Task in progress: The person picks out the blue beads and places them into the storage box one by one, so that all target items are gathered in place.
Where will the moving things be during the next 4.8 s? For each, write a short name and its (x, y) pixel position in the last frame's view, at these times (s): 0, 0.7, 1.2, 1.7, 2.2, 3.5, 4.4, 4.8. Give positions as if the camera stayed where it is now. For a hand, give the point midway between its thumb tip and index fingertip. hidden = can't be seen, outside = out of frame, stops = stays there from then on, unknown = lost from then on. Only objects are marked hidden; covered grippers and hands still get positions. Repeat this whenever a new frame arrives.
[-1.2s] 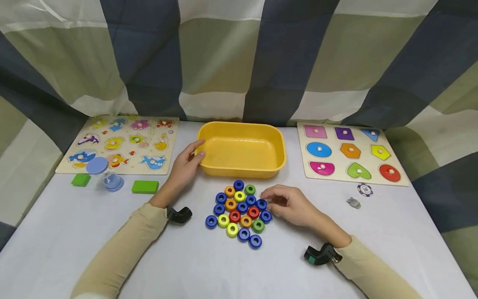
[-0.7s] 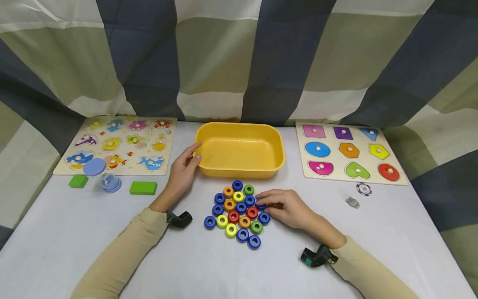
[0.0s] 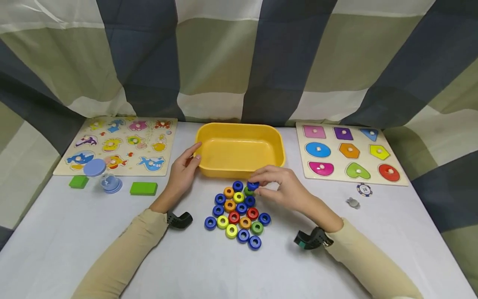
blue ring bead: (253, 184) (212, 157) (205, 162) stops
right hand: (255, 184) (217, 160) (214, 162) (214, 158) (229, 175) (241, 186) (242, 188) (241, 182)

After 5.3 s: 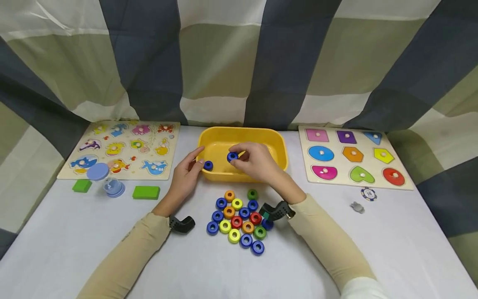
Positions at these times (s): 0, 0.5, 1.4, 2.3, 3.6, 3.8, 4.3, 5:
blue ring bead: (232, 157) (220, 156) (219, 161) stops
blue ring bead: (213, 228) (213, 228) (213, 228) (213, 228) (210, 228) (210, 221) (228, 160) (231, 162)
right hand: (236, 157) (223, 155) (223, 158) (217, 201) (216, 227) (216, 218) (231, 161) (234, 161)

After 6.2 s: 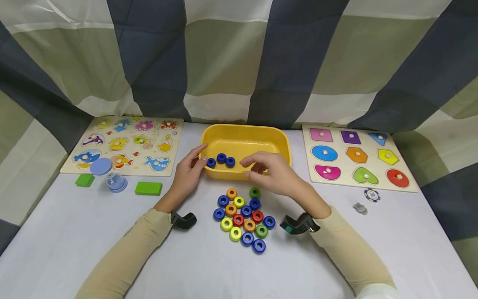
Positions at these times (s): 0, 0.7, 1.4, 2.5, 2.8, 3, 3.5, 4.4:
blue ring bead: (255, 203) (255, 203) (259, 204) (245, 145) (244, 151) (244, 153) (240, 161) (240, 162)
right hand: (248, 170) (258, 201) (261, 203) (248, 147) (247, 152) (247, 154) (244, 160) (258, 180)

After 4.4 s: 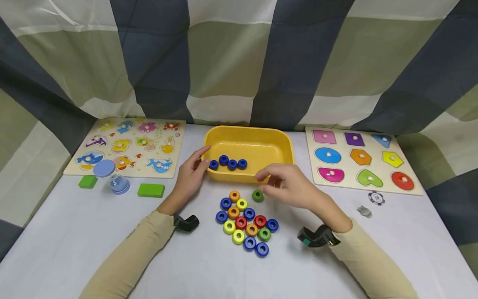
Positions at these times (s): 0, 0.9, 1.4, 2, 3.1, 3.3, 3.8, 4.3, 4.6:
blue ring bead: (273, 225) (273, 224) (272, 224) (273, 223) (251, 151) (250, 154) (253, 157) (247, 167) (244, 169)
right hand: (261, 182) (273, 222) (274, 223) (274, 221) (253, 152) (252, 154) (254, 157) (250, 166) (249, 167)

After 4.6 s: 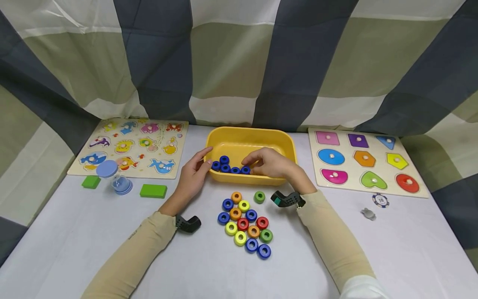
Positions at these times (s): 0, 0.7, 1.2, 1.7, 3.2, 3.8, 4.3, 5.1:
blue ring bead: (228, 204) (228, 204) (227, 205) (224, 205) (244, 152) (237, 163) (235, 164) hidden
right hand: (251, 168) (241, 166) (229, 202) (229, 203) (248, 152) (242, 161) (241, 162) (228, 171)

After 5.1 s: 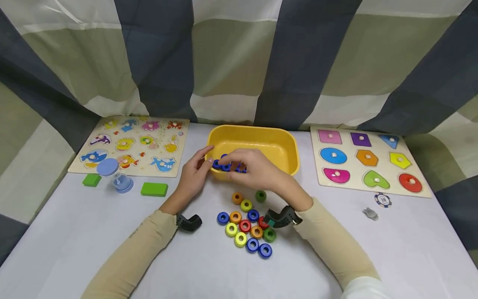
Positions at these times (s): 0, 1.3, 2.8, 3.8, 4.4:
blue ring bead: (223, 218) (220, 215) (249, 153) (246, 162) (246, 162)
right hand: (230, 170) (225, 214) (250, 153) (250, 160) (257, 169)

